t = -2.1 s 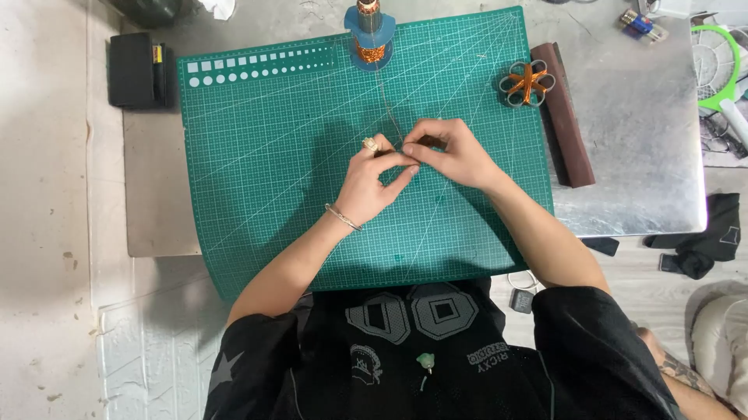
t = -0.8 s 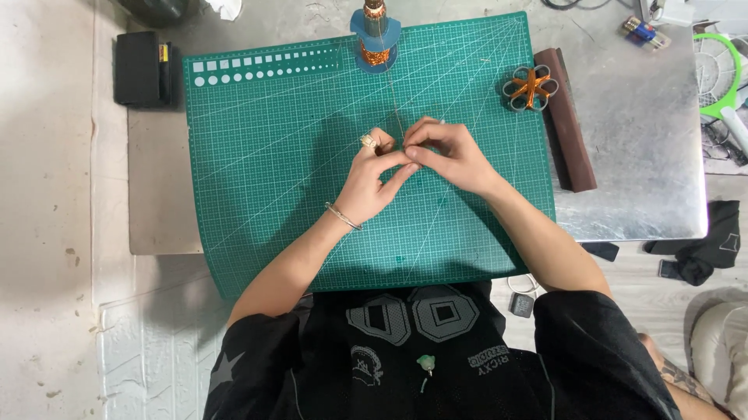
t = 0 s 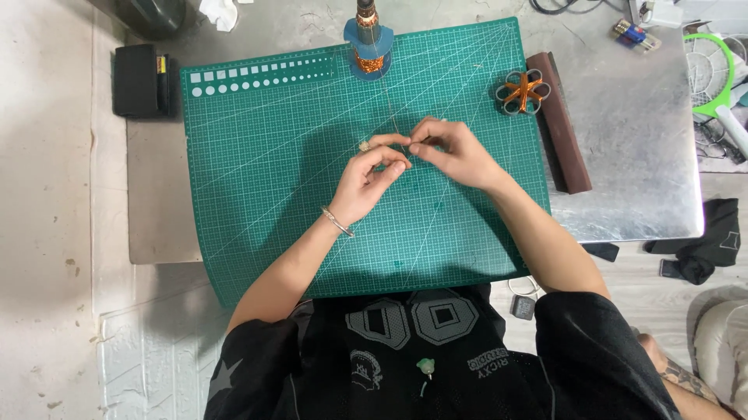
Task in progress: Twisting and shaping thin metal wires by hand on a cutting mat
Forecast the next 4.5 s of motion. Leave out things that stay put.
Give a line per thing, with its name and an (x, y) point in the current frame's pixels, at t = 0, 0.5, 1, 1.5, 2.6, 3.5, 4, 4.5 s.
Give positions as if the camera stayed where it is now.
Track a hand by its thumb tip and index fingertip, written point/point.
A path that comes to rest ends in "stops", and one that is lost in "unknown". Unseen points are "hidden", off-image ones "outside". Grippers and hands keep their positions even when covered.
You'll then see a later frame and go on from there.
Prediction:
thin copper wire: (397, 131) (397, 136) (398, 136) (399, 136) (398, 140) (407, 145) (395, 138) (399, 139)
left hand: (401, 162)/(410, 164) (405, 167)/(411, 168) (411, 173)/(412, 177) (399, 160)/(406, 161) (414, 179)/(414, 177) (405, 168)/(411, 171) (408, 169)/(412, 172) (415, 178)/(414, 181)

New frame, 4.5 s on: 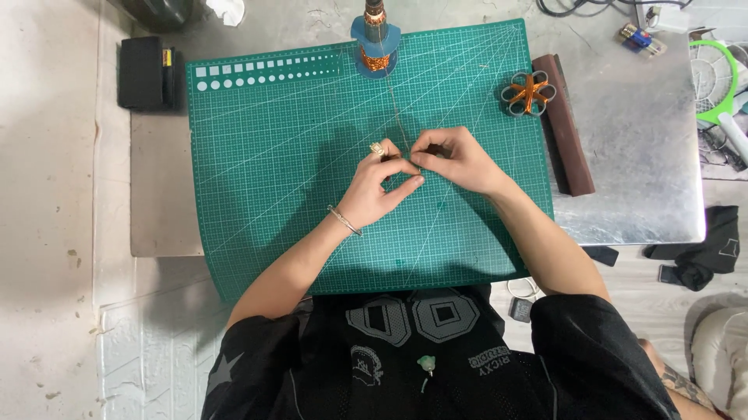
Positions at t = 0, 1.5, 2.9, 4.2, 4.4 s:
left hand: (419, 178)/(418, 180) (410, 163)/(410, 163) (409, 166)/(411, 167) (400, 153)/(401, 156) (399, 150)/(402, 149)

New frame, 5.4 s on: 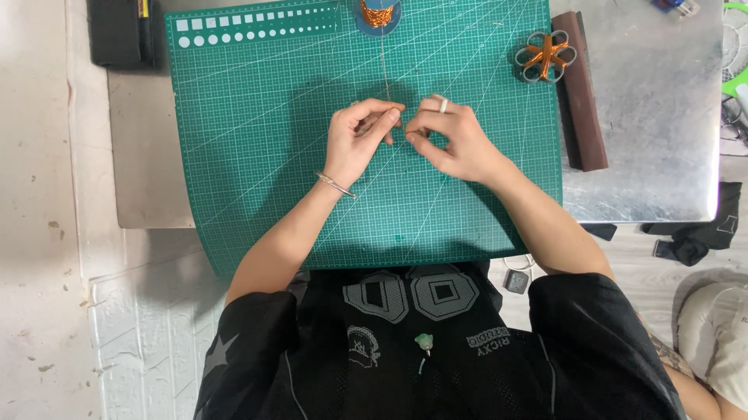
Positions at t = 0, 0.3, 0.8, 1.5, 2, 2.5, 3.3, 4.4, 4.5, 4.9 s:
thin copper wire: (388, 96) (385, 96) (387, 94) (391, 92) (398, 98) (398, 101) (394, 91) (414, 118) (416, 118) (413, 90)
left hand: (394, 113)/(404, 110) (393, 112)/(400, 107) (392, 114)/(403, 105) (397, 122)/(404, 103) (394, 119)/(403, 109) (402, 123)/(406, 113) (399, 120)/(401, 118) (412, 135)/(416, 134) (412, 135)/(416, 133) (410, 131)/(412, 128)
right hand: (408, 132)/(408, 141) (411, 141)/(416, 152) (411, 146)/(412, 153) (424, 134)/(419, 138) (402, 148)/(400, 152) (410, 130)/(406, 134) (398, 105)/(395, 106) (413, 95)/(408, 101) (416, 92)/(411, 98) (407, 116)/(408, 118)

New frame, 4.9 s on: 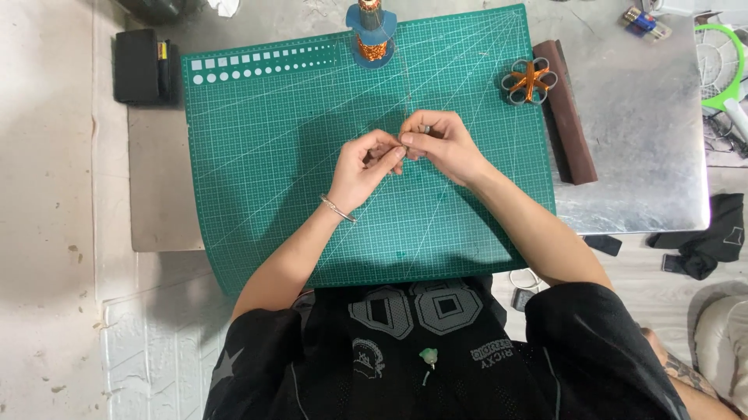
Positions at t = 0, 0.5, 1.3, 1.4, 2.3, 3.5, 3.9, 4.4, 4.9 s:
thin copper wire: (406, 114) (408, 117) (401, 123) (401, 123) (402, 128) (397, 128) (394, 123) stops
left hand: (404, 151)/(406, 149) (404, 158)/(409, 157) (399, 152)/(400, 150) (399, 152)/(400, 149) (396, 154)/(399, 152) (395, 160)/(398, 162) (392, 142)/(397, 146) stops
right hand: (401, 138)/(402, 140) (405, 133)/(403, 134) (396, 153)/(384, 144) (395, 154)/(387, 149) (410, 139)/(406, 137) (406, 137)/(401, 140) (404, 140)/(398, 140) (403, 140)/(398, 141) (405, 138)/(404, 139)

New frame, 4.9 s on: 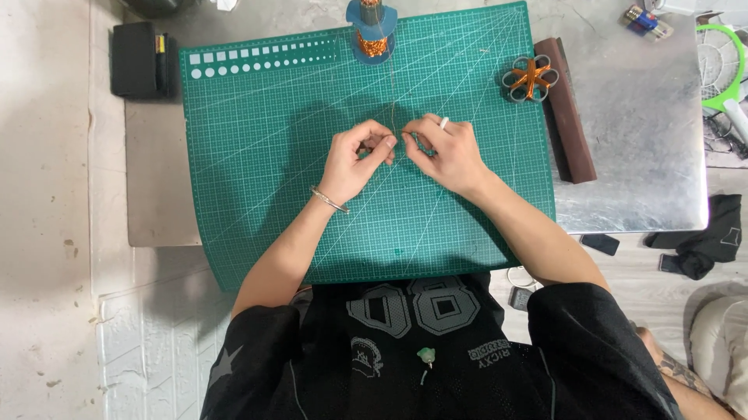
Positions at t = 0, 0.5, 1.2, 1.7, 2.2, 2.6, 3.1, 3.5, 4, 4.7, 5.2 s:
left hand: (392, 140)/(396, 145) (392, 144)/(397, 148) (394, 149)/(398, 151) (395, 151)/(396, 156) (395, 149)/(399, 152) (394, 153)/(398, 157) (393, 158)/(393, 166) stops
right hand: (406, 134)/(405, 134) (419, 127)/(416, 131) (425, 128)/(421, 134) (424, 129)/(425, 134) (413, 133)/(409, 129) (402, 139)/(398, 142) (407, 138)/(404, 145) stops

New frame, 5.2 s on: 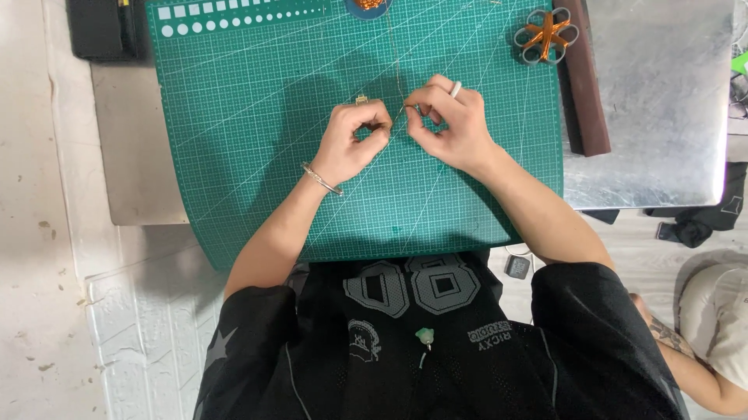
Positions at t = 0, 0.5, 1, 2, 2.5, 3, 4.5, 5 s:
thin copper wire: (401, 96) (401, 100) (405, 71) (385, 21) (379, 53) (378, 60) (376, 67) (374, 69)
left hand: (386, 129)/(388, 141) (386, 132)/(384, 142) (387, 120)/(385, 130) (372, 114)/(371, 122) (377, 78)/(378, 82) (382, 91)/(388, 88) (388, 97)/(392, 94) (387, 100)/(391, 97)
right hand: (414, 105)/(408, 110) (410, 107)/(410, 110) (418, 80)/(420, 85) (411, 57)/(414, 70) (391, 106)/(390, 101) (393, 110)/(393, 108) (399, 98)/(399, 99) (398, 97)/(399, 97)

